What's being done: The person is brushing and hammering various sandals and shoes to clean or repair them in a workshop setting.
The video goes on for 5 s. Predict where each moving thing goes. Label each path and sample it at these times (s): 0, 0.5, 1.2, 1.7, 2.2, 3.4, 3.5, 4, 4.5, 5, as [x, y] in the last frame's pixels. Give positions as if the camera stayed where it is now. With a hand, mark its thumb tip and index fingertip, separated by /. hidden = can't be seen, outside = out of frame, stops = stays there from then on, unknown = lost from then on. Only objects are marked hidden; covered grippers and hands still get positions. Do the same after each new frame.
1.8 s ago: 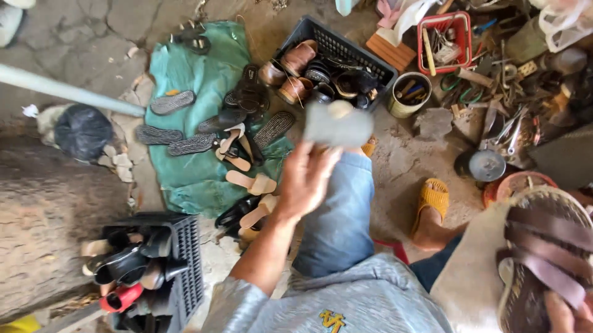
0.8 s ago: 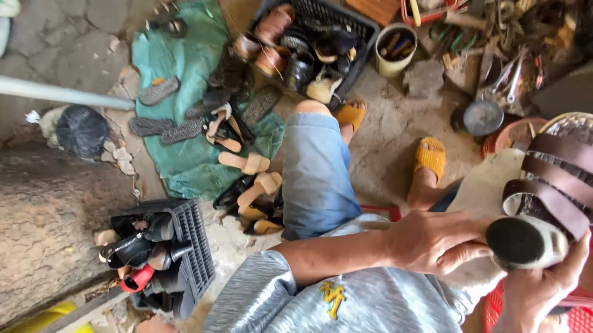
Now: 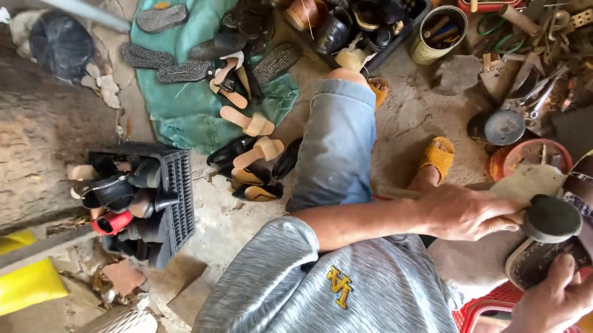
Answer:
rubber mallet with wooden handle: [547, 219] [521, 204] [547, 199] [550, 210] [540, 203] [540, 215] [536, 217] [564, 199] [549, 198] [546, 210]
brown three-strap leather sandal: [570, 217] [562, 246] [536, 281] [530, 271] [581, 264] [551, 244] [556, 245] [538, 245] [524, 260] [512, 270]
left hand: [504, 233]/[526, 209] [497, 221]/[510, 211] [513, 207]/[519, 205] [514, 209]/[529, 196] [511, 211]/[522, 195] [508, 220]/[510, 211] [507, 223]/[515, 211] [525, 209]/[543, 195] [513, 208]/[530, 194] [505, 212]/[519, 201]
right hand: [565, 259]/[590, 252] [541, 287]/outside [532, 317]/[578, 305] [530, 328]/[582, 330] outside outside outside [568, 238]/outside [539, 252]/outside [518, 255]/[587, 233]

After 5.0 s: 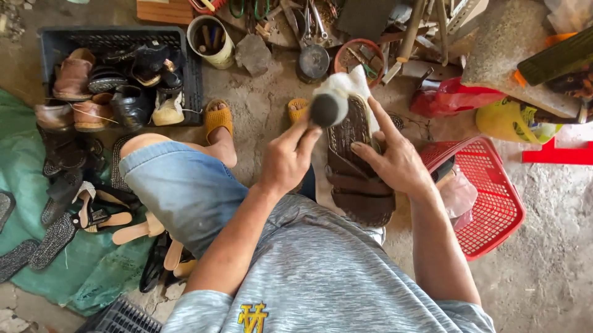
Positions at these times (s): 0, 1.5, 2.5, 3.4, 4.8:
rubber mallet with wooden handle: [326, 110] [329, 115] [325, 104] [337, 142] [334, 133]
brown three-strap leather sandal: [358, 162] [349, 138] [359, 121] [365, 115] [400, 71]
left hand: [308, 135]/[310, 119] [319, 139]/[317, 119] [311, 129]/[310, 109] [325, 157]/[323, 137] [325, 154]/[323, 135]
right hand: [349, 150]/[366, 97] [357, 152]/[373, 109] [368, 130]/[380, 97] [366, 116]/[374, 113] [384, 91]/[391, 89]

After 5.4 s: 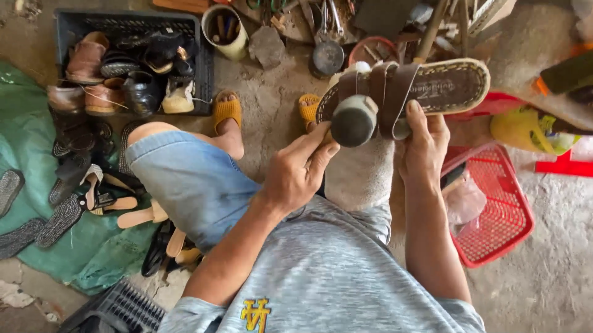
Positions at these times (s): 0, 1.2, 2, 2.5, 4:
rubber mallet with wooden handle: [352, 123] [339, 112] [324, 119] [339, 139] [353, 144]
brown three-strap leather sandal: [403, 94] [398, 116] [365, 116] [354, 97] [404, 72]
left hand: [336, 143]/[335, 121] [325, 133]/[325, 113] [311, 143]/[312, 123] [331, 156]/[331, 135] [338, 169]/[340, 147]
right hand: [411, 99]/[410, 105] [435, 140]/[428, 139] [383, 159]/[392, 159] [388, 144]/[385, 147] [421, 82]/[425, 77]

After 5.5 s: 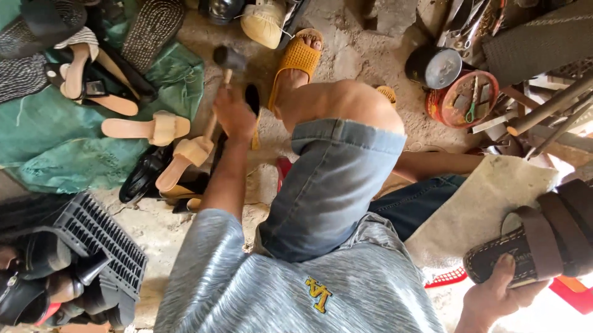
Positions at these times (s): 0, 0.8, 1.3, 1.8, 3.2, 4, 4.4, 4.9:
rubber mallet with wooden handle: [226, 67] [248, 85] hidden hidden hidden hidden hidden hidden
brown three-strap leather sandal: [542, 242] [555, 231] [534, 244] [483, 266] [506, 233] [502, 226] [500, 224] [511, 207]
oval yellow wooden shoe brush: [253, 113] [252, 109] [246, 102] [564, 273] [496, 211] [469, 208] [478, 205] [504, 225]
left hand: [240, 105]/[236, 82] [251, 117]/[236, 99] [262, 111]/[232, 88] [521, 271]/[551, 234] [471, 206]/[493, 185] [459, 217]/[478, 197] [466, 210]/[487, 187] [479, 238]/[489, 212]
right hand: [509, 257]/[546, 255] [501, 257]/[521, 256] [477, 273]/[499, 270] [463, 299]/[479, 280] [511, 270]/[532, 246] [510, 260]/[528, 239] [509, 258]/[524, 238] [485, 253]/[519, 238]

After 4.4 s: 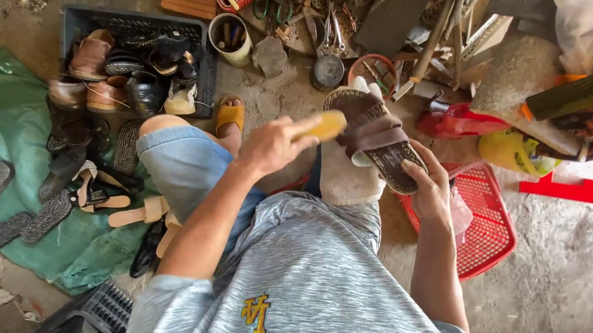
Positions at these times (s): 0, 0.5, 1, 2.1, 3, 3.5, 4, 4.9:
brown three-strap leather sandal: [375, 139] [359, 118] [360, 117] [358, 110] [372, 101] [355, 102] [360, 110] [376, 132]
oval yellow wooden shoe brush: [321, 128] [360, 134] [350, 114] [356, 150] [380, 185] [368, 152] [376, 144] [359, 100]
left hand: [318, 137]/[325, 113] [349, 155]/[351, 132] [348, 144]/[345, 121] [343, 162]/[344, 137] [362, 196]/[372, 170] [356, 173]/[369, 149] [360, 162]/[371, 136] [348, 125]/[343, 95]
right hand: [400, 162]/[406, 140] [369, 166]/[389, 139] [373, 162]/[388, 135] [376, 159]/[384, 136] [376, 160]/[397, 131] [368, 163]/[375, 159] [373, 168]/[379, 160] [368, 131]/[389, 114]

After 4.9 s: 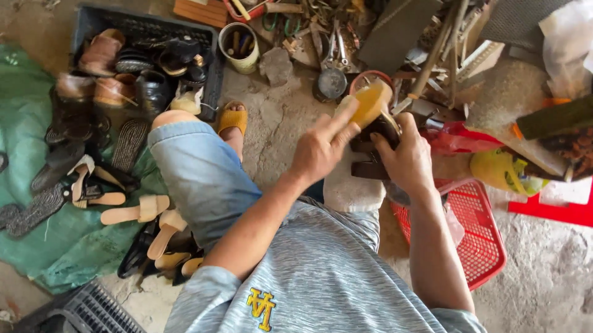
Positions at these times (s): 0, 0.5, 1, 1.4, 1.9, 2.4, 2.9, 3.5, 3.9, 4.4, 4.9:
brown three-strap leather sandal: [380, 139] [378, 134] [360, 137] [359, 143] [376, 158] [390, 161] [404, 158] [412, 153] [406, 150] stops
oval yellow wooden shoe brush: [367, 105] [367, 92] [391, 153] [380, 174] [370, 174] [358, 136] [373, 140] [373, 144] [372, 142] [365, 143] [362, 157]
left hand: [355, 129]/[352, 101] [350, 123]/[350, 91] [369, 181]/[378, 150] [362, 193]/[372, 162] [348, 181]/[356, 154] [343, 152]/[345, 125] [356, 156]/[361, 134] [358, 159]/[371, 139] [367, 158]/[379, 149] [348, 156]/[359, 139] [339, 170]/[346, 147]
right hand: [372, 137]/[392, 123] [382, 128]/[395, 114] [392, 168]/[410, 151] [392, 184]/[404, 170] [410, 195]/[420, 180] [418, 198]/[427, 186] [443, 183]/[442, 175] [485, 163]/[461, 133] [478, 141]/[444, 120] [485, 136]/[450, 117] [487, 148]/[459, 126]

